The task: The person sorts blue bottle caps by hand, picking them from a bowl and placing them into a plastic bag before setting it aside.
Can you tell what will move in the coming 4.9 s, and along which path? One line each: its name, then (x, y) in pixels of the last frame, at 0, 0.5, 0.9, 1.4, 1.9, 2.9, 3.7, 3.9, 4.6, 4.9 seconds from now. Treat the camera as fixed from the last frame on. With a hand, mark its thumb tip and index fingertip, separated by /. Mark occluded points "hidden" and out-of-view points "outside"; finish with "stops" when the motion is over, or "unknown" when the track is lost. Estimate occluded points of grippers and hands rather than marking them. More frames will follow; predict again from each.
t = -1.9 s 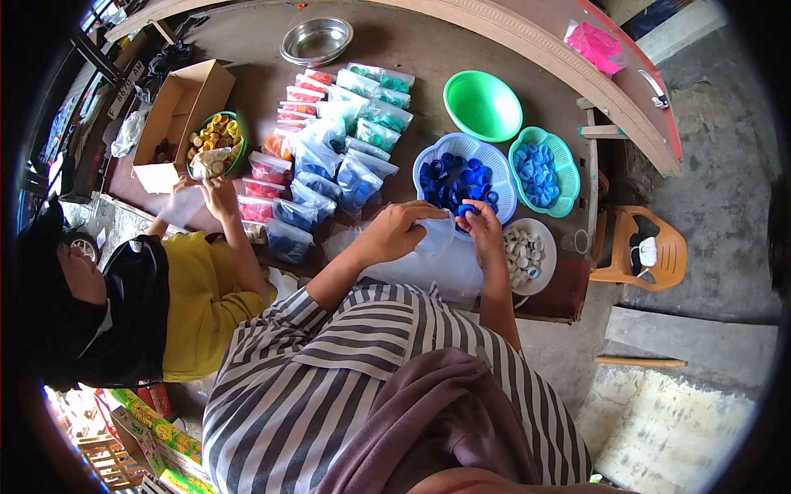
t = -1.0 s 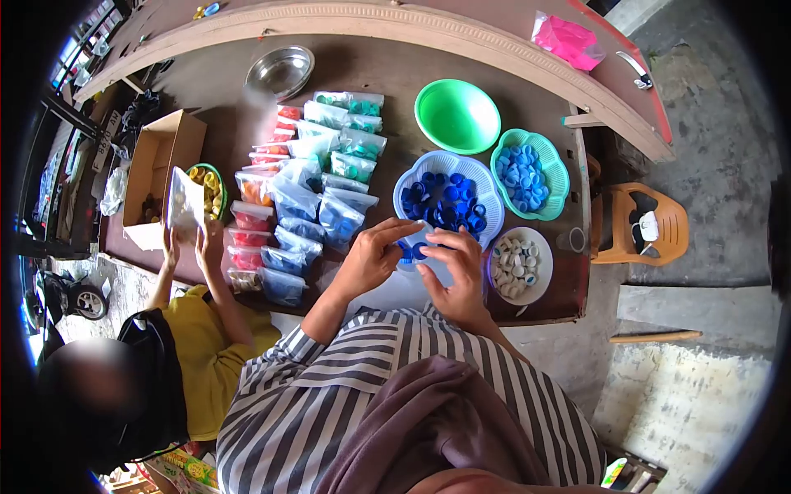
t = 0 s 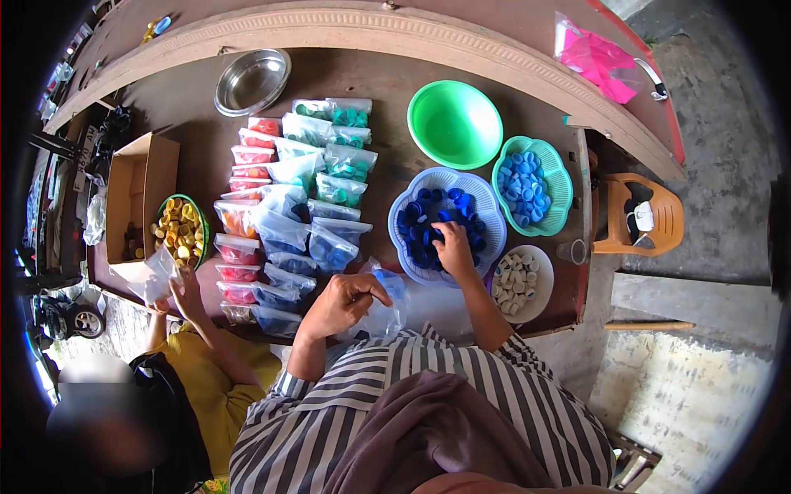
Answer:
clear plastic bag: (387, 300) (392, 313) (397, 337) (393, 335) (394, 331) (413, 300) (407, 290) (400, 311) (401, 298) (406, 287)
left hand: (366, 301)/(387, 301) (359, 311)/(383, 311) (370, 346)/(391, 344) (355, 352)/(370, 353) (364, 341)/(378, 344) (390, 284)/(404, 259) (354, 266)/(360, 237) (355, 287)/(366, 260) (383, 296)/(398, 275) (387, 287)/(405, 267)
right hand: (436, 242)/(436, 225) (446, 240)/(452, 232) (441, 246)/(446, 245) (440, 250)/(444, 241) (437, 249)/(447, 247) (412, 346)/(398, 311) (437, 312)/(431, 292) (435, 320)/(430, 289) (441, 242)/(440, 224) (432, 253)/(439, 243)

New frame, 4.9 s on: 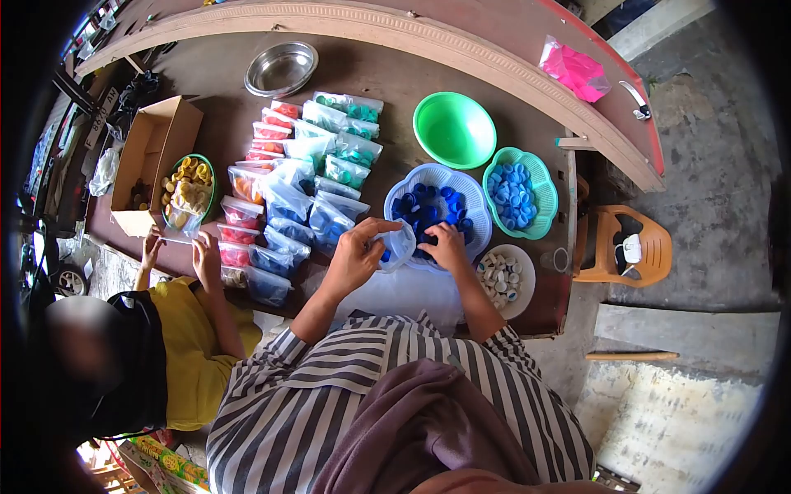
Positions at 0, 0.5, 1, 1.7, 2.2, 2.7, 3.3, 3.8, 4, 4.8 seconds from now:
clear plastic bag: (395, 246) (404, 252) (406, 280) (453, 261) (454, 233) (443, 230) (445, 262) (420, 294) (418, 295) (400, 229)
dark blue bottle cap: (428, 240) (452, 223) (428, 267) (514, 255) (520, 248) hidden hidden hidden hidden hidden
left hand: (378, 244)/(396, 228) (389, 249)/(411, 230) (414, 250)/(419, 222) (376, 249)/(392, 262) (391, 233)/(396, 223) (387, 243)/(390, 225) (374, 250)/(387, 249) (397, 278)/(393, 252) (420, 289)/(416, 261) (380, 228)/(380, 220)
right hand: (421, 241)/(429, 234) (443, 231)/(453, 211) (421, 278)/(433, 258) (516, 262)/(516, 238) (534, 246)/(522, 234) (518, 247)/(509, 228) (493, 301)/(505, 294) (449, 309)/(450, 305) (419, 310)/(419, 299) (444, 222)/(445, 213)

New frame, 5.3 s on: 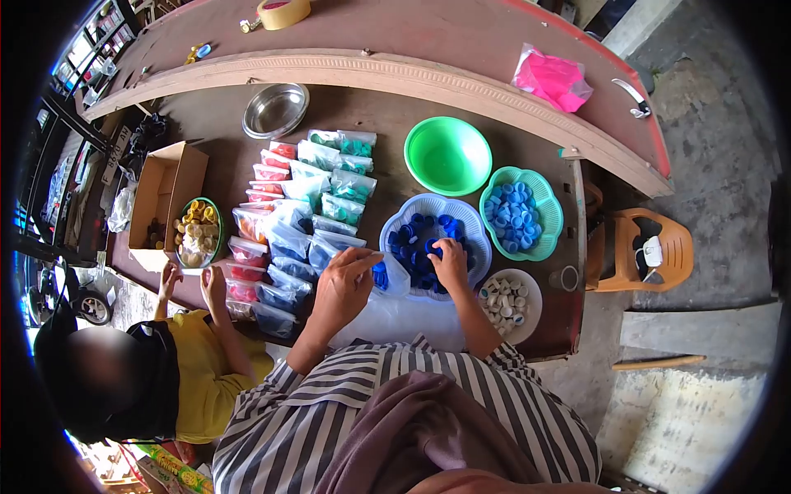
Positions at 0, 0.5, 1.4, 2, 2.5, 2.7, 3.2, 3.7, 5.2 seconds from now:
clear plastic bag: (388, 275) (381, 293) (375, 303) (372, 279) (375, 259) (375, 258) (379, 264) (378, 264) (393, 285)
dark blue bottle cap: (434, 251) (435, 281) (443, 274) hidden hidden hidden hidden hidden hidden
dark blue bottle cap: hidden hidden hidden hidden hidden hidden hidden (441, 252) (452, 271)
left hand: (368, 273)/(381, 259) (362, 288)/(375, 265) (356, 296)/(363, 264) (354, 283)/(362, 250) (355, 267)/(366, 236) (355, 266)/(366, 237) (360, 273)/(371, 241) (358, 275)/(368, 243) (373, 288)/(394, 260)
right hand: (431, 257)/(435, 245) (428, 293)/(438, 271) (436, 281)/(443, 259) (400, 274)/(396, 254) (405, 253)/(406, 224) (423, 258)/(419, 254) (442, 268)/(448, 243) (442, 260)/(439, 240) (456, 272)/(457, 263)

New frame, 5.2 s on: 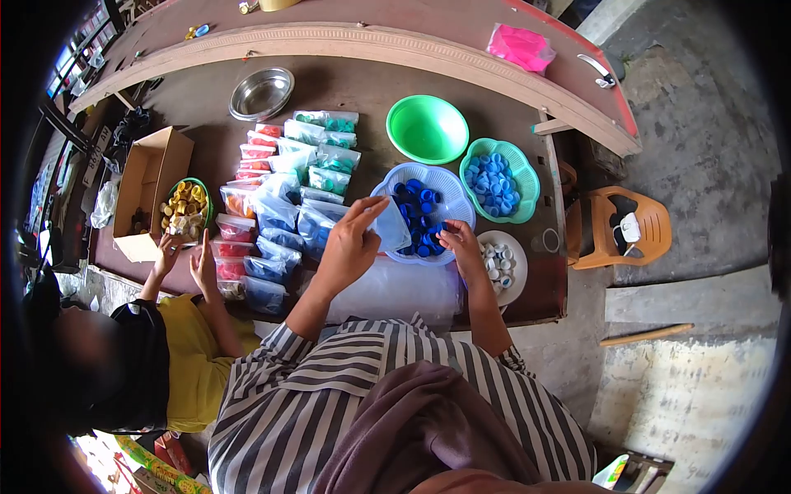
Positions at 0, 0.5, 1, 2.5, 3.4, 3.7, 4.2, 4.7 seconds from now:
clear plastic bag: (388, 227) (396, 239) (394, 227) (388, 218) (398, 234) (409, 229) (411, 227) (420, 223)
dark blue bottle cap: (439, 231) (443, 227) (417, 213) hidden hidden hidden hidden hidden
dark blue bottle cap: hidden hidden hidden (437, 207) (431, 244) (450, 230) (445, 251) hidden
left hand: (368, 233)/(388, 202) (378, 245)/(398, 212) (375, 235)/(392, 201) (365, 234)/(383, 196) (392, 240)/(380, 195) (379, 233)/(378, 211) (375, 260)/(389, 249) (400, 236)/(417, 210)
right hand: (442, 231)/(443, 224) (437, 239)/(445, 218) (408, 232)/(414, 207) (432, 215)/(438, 200) (412, 242)/(416, 240) (435, 222)/(437, 219) (442, 257)/(440, 240) (432, 243)/(434, 223)

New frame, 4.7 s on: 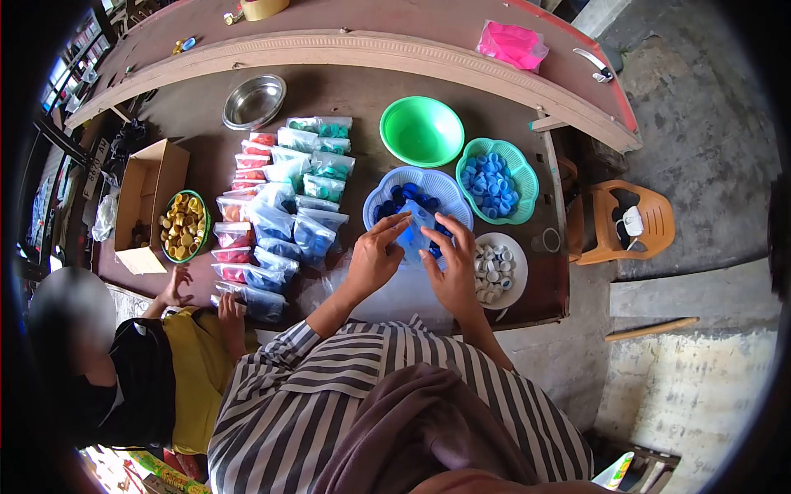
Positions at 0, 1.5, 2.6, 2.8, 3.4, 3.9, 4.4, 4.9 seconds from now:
clear plastic bag: (413, 231) (434, 275) (432, 268) (427, 269) (415, 275) (403, 271) (395, 258) (396, 245)
left hand: (393, 245)/(410, 218) (382, 287)/(389, 279) (376, 275)/(385, 275) (368, 274)/(377, 278) (371, 289)/(370, 281) (421, 271)/(406, 250) (368, 259)/(373, 252) (383, 254)/(382, 231)
right hand: (425, 251)/(426, 231) (497, 271)/(492, 266) (490, 248)/(479, 252) (482, 249)/(472, 251) (467, 256)/(459, 258) (408, 284)/(406, 277) (426, 255)/(416, 248) (419, 218)/(421, 209)

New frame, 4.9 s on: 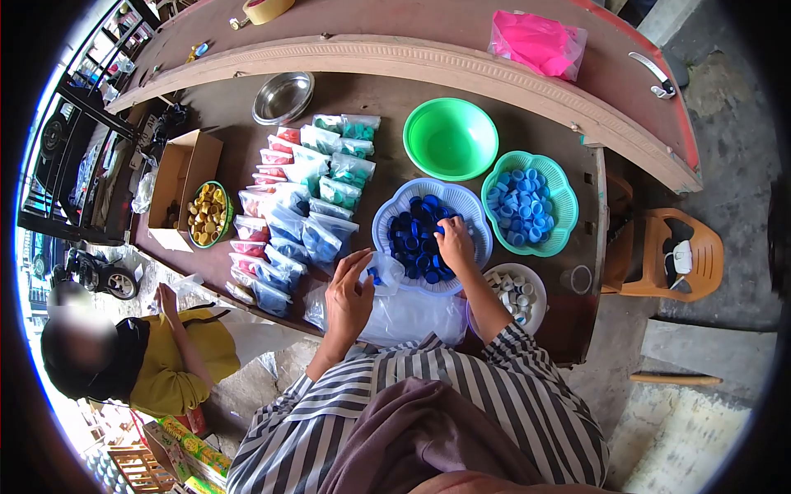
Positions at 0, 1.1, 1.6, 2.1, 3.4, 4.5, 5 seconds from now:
clear plastic bag: (383, 273) (365, 297) (368, 311) (329, 291) (358, 280) (364, 294) (365, 275)
dark blue bottle cap: (440, 230) (417, 261) hidden hidden hidden hidden hidden
dark blue bottle cap: hidden hidden hidden (448, 254) (442, 233) hidden hidden
left hand: (369, 281)/(370, 257) (351, 305)/(357, 270) (353, 313)/(362, 280) (310, 299)/(315, 264) (343, 283)/(349, 247) (351, 299)/(359, 264) (348, 283)/(356, 247)
right hand: (436, 234)/(440, 226) (416, 270)/(414, 251) (395, 306)/(387, 294) (447, 254)/(447, 247) (441, 241)/(442, 230) (388, 289)/(382, 277) (436, 249)/(435, 235)

